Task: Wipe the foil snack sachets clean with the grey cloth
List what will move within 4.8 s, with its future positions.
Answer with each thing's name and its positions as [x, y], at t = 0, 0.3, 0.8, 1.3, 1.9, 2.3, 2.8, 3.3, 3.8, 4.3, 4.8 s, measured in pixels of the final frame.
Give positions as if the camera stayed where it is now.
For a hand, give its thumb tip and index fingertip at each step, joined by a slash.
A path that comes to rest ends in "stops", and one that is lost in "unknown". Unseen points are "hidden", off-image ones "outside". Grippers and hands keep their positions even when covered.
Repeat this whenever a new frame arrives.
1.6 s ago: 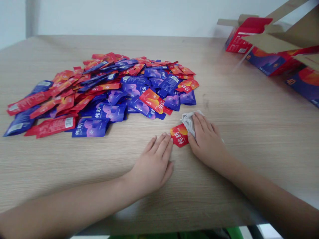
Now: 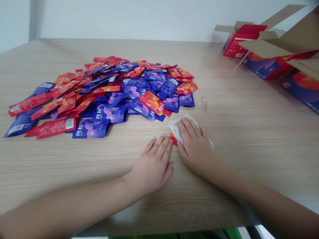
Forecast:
grey cloth: [185, 129] [179, 133] [185, 129] [186, 128] [186, 126] [175, 133] [186, 127] [198, 114] [198, 106] stops
red and orange foil sachet: [179, 137] [192, 129] [179, 137] [180, 137] [180, 137] [191, 129] [181, 137] [207, 134] [206, 101] [214, 86] [245, 87]
left hand: [173, 164]/[173, 143] [173, 164]/[173, 144] [173, 164]/[173, 143] [173, 164]/[173, 143] [173, 164]/[173, 142] [172, 164]/[171, 147] [172, 164]/[172, 143] [192, 151]/[195, 135] [174, 114]/[178, 104] [178, 103]/[178, 96] [184, 101]/[182, 94]
right hand: [178, 142]/[178, 124] [176, 147]/[171, 128] [180, 142]/[178, 124] [183, 139]/[180, 122] [182, 138]/[180, 123] [172, 149]/[167, 130] [182, 137]/[179, 121] [202, 120]/[195, 108] [200, 113]/[195, 102] [199, 113]/[194, 102] [197, 113]/[194, 103]

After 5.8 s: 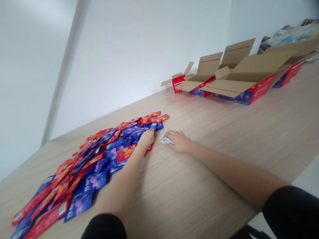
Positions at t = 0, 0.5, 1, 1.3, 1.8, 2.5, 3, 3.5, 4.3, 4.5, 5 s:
grey cloth: [167, 138] [166, 138] [169, 138] [169, 137] [174, 134] stops
blue and purple foil sachet: [152, 128] [145, 128] [151, 147] [146, 140] [161, 178] [169, 171] [168, 181] [165, 175] [165, 170] [169, 172] [169, 177]
left hand: [157, 136]/[155, 131] [154, 134]/[151, 130] [148, 151]/[145, 148] [145, 143]/[142, 140] [146, 178]/[151, 172] [177, 189]/[176, 170] [181, 184]/[177, 164] [165, 173]/[158, 155] [159, 177]/[164, 175] [166, 182]/[168, 179] [176, 188]/[180, 173]
right hand: [169, 144]/[164, 138] [169, 144]/[165, 138] [172, 142]/[168, 136] [173, 143]/[168, 136] [178, 139]/[172, 133] stops

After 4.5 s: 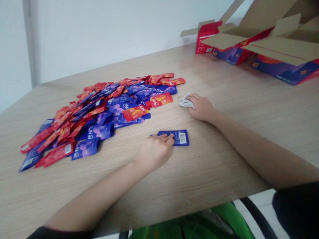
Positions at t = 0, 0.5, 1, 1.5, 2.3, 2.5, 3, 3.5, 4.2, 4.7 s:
grey cloth: [187, 102] [187, 102] [187, 102] [196, 105] stops
blue and purple foil sachet: [172, 138] [173, 142] [170, 142] [168, 138] [167, 129] [168, 133] [175, 148] [173, 154] [172, 144] [170, 142]
left hand: [172, 146]/[173, 144] [181, 153]/[188, 140] [169, 136]/[168, 126] [164, 147]/[164, 136] [150, 112]/[156, 127] [158, 120]/[154, 126] [167, 129]/[165, 135] [169, 129]/[163, 141] [168, 130]/[164, 137] [169, 132]/[170, 133]
right hand: [190, 108]/[185, 100] [190, 108]/[185, 100] [190, 108]/[186, 100] [171, 131]/[166, 124] [168, 128]/[171, 130] [169, 130]/[170, 130] [164, 135]/[164, 143] [163, 139]/[172, 147] [166, 132]/[167, 136] [166, 135]/[165, 135]

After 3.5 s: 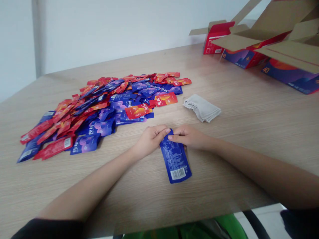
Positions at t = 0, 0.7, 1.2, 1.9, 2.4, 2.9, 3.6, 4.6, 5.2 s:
blue and purple foil sachet: [175, 157] [175, 146] [172, 144] [171, 135] [170, 131] [171, 126] [177, 129] [168, 125] [172, 142]
left hand: [172, 131]/[165, 142] [172, 131]/[166, 139] [173, 134]/[173, 134] [172, 132]/[172, 134] [175, 139]/[173, 130] [177, 139]/[169, 150] [179, 143]/[179, 149] [170, 135]/[176, 135] [176, 135]/[181, 143]
right hand: [166, 141]/[174, 149] [169, 134]/[170, 138] [168, 137]/[168, 136] [169, 132]/[169, 129] [170, 132]/[168, 127] [171, 127]/[171, 123] [169, 132]/[179, 140] [175, 125]/[178, 131] [169, 134]/[176, 142]

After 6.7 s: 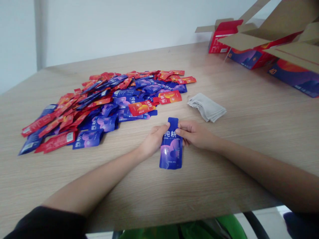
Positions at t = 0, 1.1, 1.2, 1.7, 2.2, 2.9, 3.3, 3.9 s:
blue and purple foil sachet: [171, 145] [177, 140] [177, 140] [177, 130] [179, 125] [181, 130] [181, 131] [169, 122]
left hand: [172, 122]/[175, 136] [180, 132]/[177, 139] [179, 130]/[176, 139] [181, 134]/[183, 141] [183, 140]/[180, 144] [184, 142]/[184, 148] [185, 142]/[183, 150] [172, 123]/[171, 144]
right hand: [173, 132]/[179, 137] [177, 123]/[183, 131] [175, 125]/[180, 131] [177, 122]/[181, 128] [180, 119]/[181, 121] [175, 126]/[183, 135] [175, 127]/[182, 134] [176, 138]/[173, 130]

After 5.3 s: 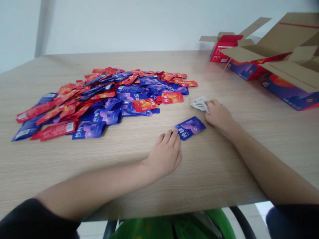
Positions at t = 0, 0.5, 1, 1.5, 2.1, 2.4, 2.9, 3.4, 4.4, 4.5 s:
grey cloth: [202, 104] [185, 120] [181, 126] [188, 122] [190, 119] [187, 118] [190, 118] [191, 126] [184, 139] [184, 140]
blue and purple foil sachet: [189, 128] [182, 131] [191, 125] [184, 131] [185, 129] [185, 128] [185, 126] [183, 130] [181, 130] [178, 131]
left hand: [180, 152]/[180, 137] [183, 155]/[179, 134] [186, 156]/[179, 135] [188, 157]/[180, 135] [187, 157]/[179, 134] [186, 157]/[179, 135] [185, 158]/[179, 134] [183, 155]/[175, 134] [178, 158]/[173, 137] [176, 160]/[171, 138]
right hand: [205, 112]/[204, 103] [181, 134]/[182, 121] [184, 136]/[180, 123] [187, 134]/[185, 120] [189, 131]/[187, 118] [188, 132]/[184, 118] [191, 126]/[190, 112] [192, 138]/[190, 121] [189, 150]/[183, 128] [189, 150]/[183, 130]

